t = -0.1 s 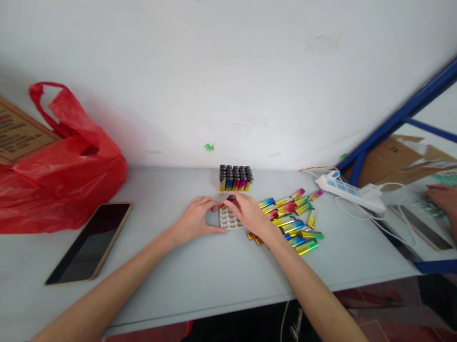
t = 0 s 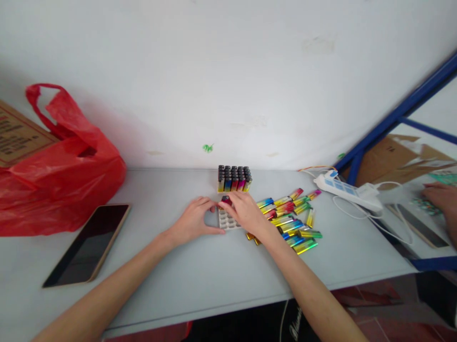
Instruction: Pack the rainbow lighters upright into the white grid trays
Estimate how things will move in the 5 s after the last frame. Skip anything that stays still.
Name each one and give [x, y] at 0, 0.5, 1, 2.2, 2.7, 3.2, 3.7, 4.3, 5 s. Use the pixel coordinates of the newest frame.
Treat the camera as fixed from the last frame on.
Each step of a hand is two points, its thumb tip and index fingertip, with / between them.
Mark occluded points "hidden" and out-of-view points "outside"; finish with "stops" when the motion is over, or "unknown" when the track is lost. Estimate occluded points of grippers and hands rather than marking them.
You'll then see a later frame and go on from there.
white grid tray: [228, 219] [237, 216] [236, 216] [237, 211] [236, 212] [233, 212] [228, 216] [231, 214] [237, 209]
blue and gold lighter: [264, 203] [264, 203] [263, 195] [260, 188] [259, 194] [247, 193] [231, 204] [224, 201] [224, 201]
silver and gold lighter: [281, 201] [281, 201] [281, 201] [281, 201] [281, 201] [281, 201] [281, 201] [281, 201] [285, 183]
right hand: [216, 203]/[221, 204] [268, 200]/[264, 196] [269, 194]/[269, 190] [248, 184]/[247, 193] [246, 189]/[253, 203] [237, 194]/[238, 201] [225, 205]/[227, 208] [232, 202]/[239, 205] [284, 187]/[279, 183]

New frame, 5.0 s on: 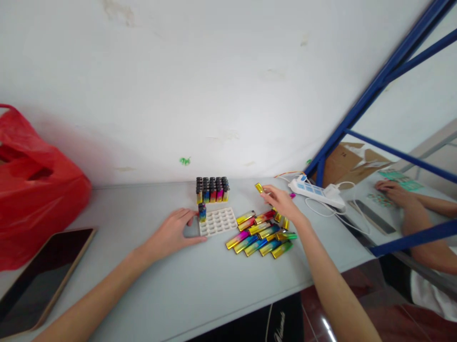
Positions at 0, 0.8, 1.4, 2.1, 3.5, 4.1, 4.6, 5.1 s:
white grid tray: [218, 221] [214, 224] [210, 227] [210, 226] [219, 222] stops
silver and gold lighter: [262, 191] [224, 205] [224, 211] [219, 211] [203, 219] stops
red and gold lighter: [265, 217] [265, 217] [265, 217] [265, 217] [264, 218] [253, 193] [222, 214] [227, 211]
right hand: [261, 195]/[257, 192] [220, 201]/[224, 216] [216, 210]/[225, 224] [212, 212]/[215, 215] [270, 219]/[265, 214] [250, 188]/[250, 188] [219, 199]/[225, 222] [224, 198]/[228, 219]

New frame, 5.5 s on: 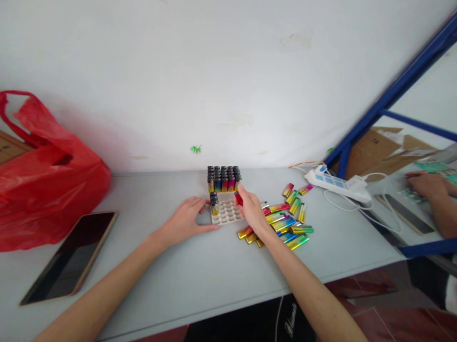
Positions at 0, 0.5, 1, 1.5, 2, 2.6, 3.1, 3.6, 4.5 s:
white grid tray: [227, 213] [222, 216] [220, 220] [229, 211] [218, 209] [229, 213] [231, 213] [232, 213] [227, 213]
red and gold lighter: [239, 199] [225, 208] [215, 210] stops
green and gold lighter: hidden hidden hidden hidden [293, 196] [291, 194] [294, 177] [246, 182] [242, 201]
blue and gold lighter: hidden hidden hidden [267, 237] [260, 222] [268, 225] stops
left hand: [220, 228]/[205, 215] [220, 228]/[204, 217] [219, 226]/[207, 216] [219, 226]/[208, 213] [205, 223]/[194, 212] [220, 229]/[206, 218] [220, 229]/[210, 214] stops
right hand: [237, 185]/[235, 207] [220, 200]/[224, 205] [210, 214]/[217, 213] [282, 225]/[280, 205] [267, 222]/[269, 199] [294, 196]/[292, 194] [294, 178]/[293, 177] [240, 179]/[237, 185] [240, 192]/[242, 210]

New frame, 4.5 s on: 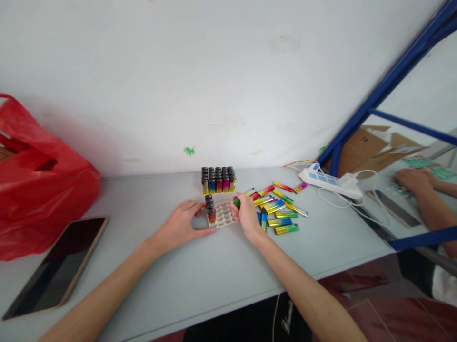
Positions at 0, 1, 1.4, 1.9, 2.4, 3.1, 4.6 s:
white grid tray: [223, 215] [220, 218] [221, 214] [223, 219] [224, 219] [223, 222] [223, 224]
green and gold lighter: [237, 202] [217, 220] [213, 217] [203, 223] stops
silver and gold lighter: [263, 200] [263, 200] [263, 200] [262, 200] [268, 182] [235, 198] [218, 203]
right hand: [235, 193]/[237, 211] [215, 217]/[219, 219] [204, 227]/[218, 226] [262, 197]/[261, 196] [269, 179]/[270, 179] [223, 194]/[238, 208] [216, 202]/[220, 207]

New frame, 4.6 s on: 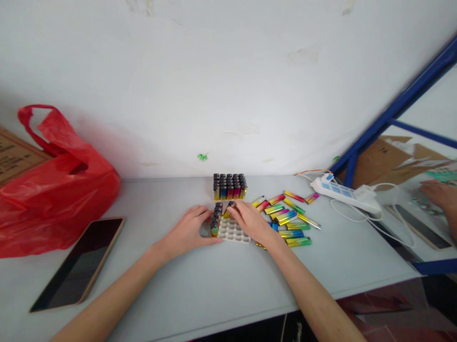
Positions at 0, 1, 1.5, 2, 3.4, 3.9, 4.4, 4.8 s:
blue and gold lighter: [268, 235] [268, 235] [268, 235] [268, 235] [252, 201] [249, 199] stops
right hand: [227, 208]/[230, 213] [276, 198]/[274, 194] [297, 189]/[295, 189] [272, 242]/[273, 220] [246, 191]/[244, 190] [237, 194]/[250, 208] [237, 197]/[249, 210] [236, 197]/[243, 207]

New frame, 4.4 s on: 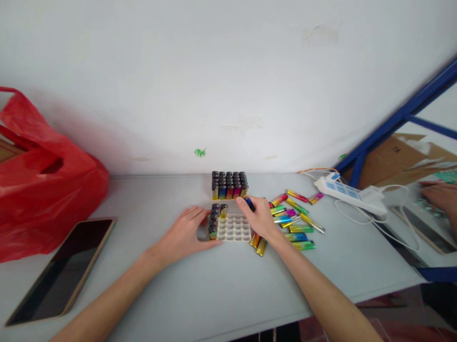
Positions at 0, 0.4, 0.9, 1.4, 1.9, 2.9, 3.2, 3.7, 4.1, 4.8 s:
blue and gold lighter: [250, 204] [248, 203] [232, 215] [224, 214] [223, 216] [223, 216] [223, 216] [223, 216] [223, 216] hidden
red and gold lighter: [278, 200] [278, 200] [278, 200] [278, 200] [279, 199] [249, 194] [248, 209] [247, 210] [243, 208] [227, 219]
right hand: [237, 199]/[250, 213] [237, 199]/[244, 209] [229, 212]/[237, 220] [223, 218]/[236, 222] [286, 201]/[278, 193] [247, 196]/[244, 202] [235, 203]/[248, 218] [235, 205]/[246, 220] [232, 206]/[237, 215] [224, 221]/[231, 227]

